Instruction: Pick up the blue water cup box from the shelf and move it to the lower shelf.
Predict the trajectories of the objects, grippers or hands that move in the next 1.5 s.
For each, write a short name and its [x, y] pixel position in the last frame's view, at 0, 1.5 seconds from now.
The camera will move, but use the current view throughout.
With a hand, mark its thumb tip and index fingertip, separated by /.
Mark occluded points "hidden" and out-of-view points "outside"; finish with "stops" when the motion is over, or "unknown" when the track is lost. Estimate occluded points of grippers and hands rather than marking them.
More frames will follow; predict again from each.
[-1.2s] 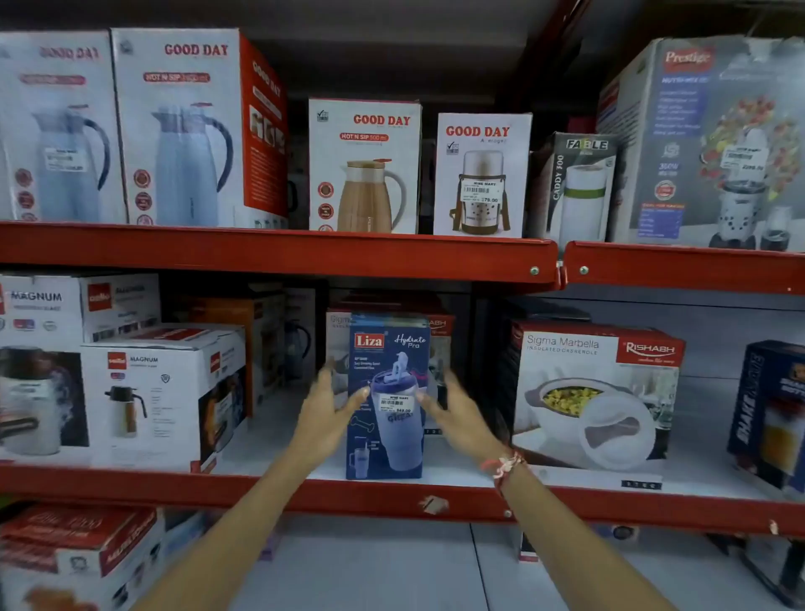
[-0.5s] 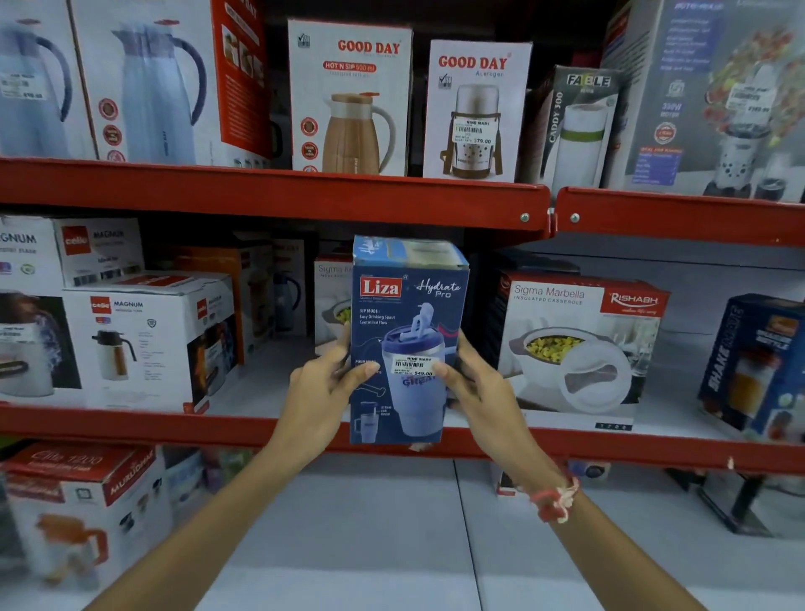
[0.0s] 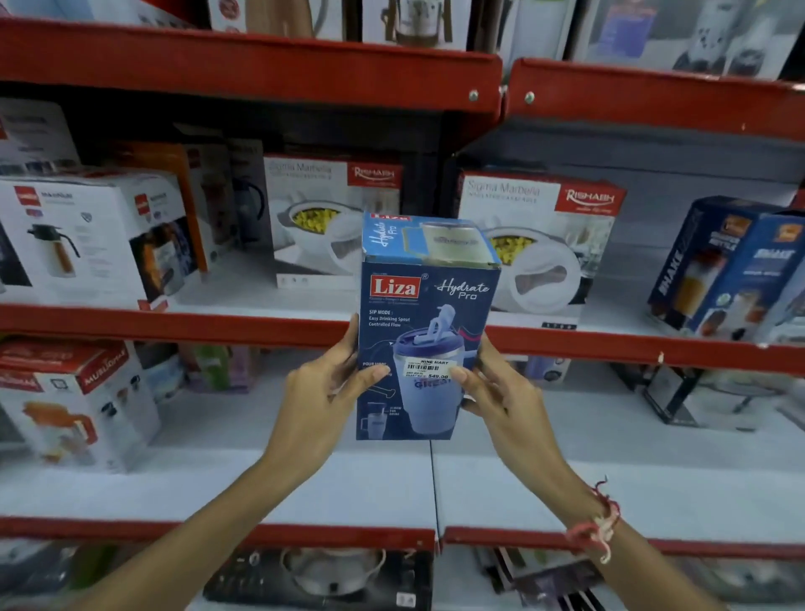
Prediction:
blue Liza water cup box: [420, 330] [420, 441]
left hand: [382, 370]/[366, 314] [393, 451]/[370, 413]
right hand: [457, 372]/[460, 325] [463, 451]/[479, 405]

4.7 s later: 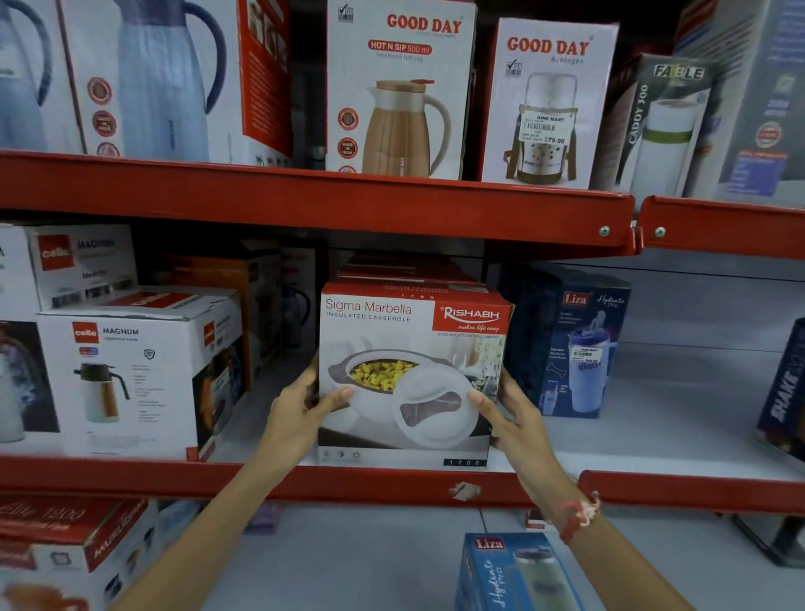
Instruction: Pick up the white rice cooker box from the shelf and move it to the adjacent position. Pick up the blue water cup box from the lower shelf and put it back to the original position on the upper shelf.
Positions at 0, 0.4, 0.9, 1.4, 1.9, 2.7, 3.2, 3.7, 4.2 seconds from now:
blue Liza water cup box: [516, 580] [516, 580] outside outside [694, 517] [730, 387] [659, 375] [640, 381] [653, 384]
left hand: [354, 391]/[343, 354] [346, 429]/[318, 390] outside/[464, 597] outside [681, 525]/[633, 462] [715, 398]/[669, 352] [653, 390]/[607, 353] [618, 364]/[595, 372] [637, 372]/[580, 346]
right hand: [467, 394]/[481, 356] [504, 437]/[513, 407] outside/[547, 606] outside [801, 532]/[729, 439] [794, 401]/[769, 337] [697, 392]/[691, 352] [673, 367]/[659, 356] [710, 356]/[730, 327]

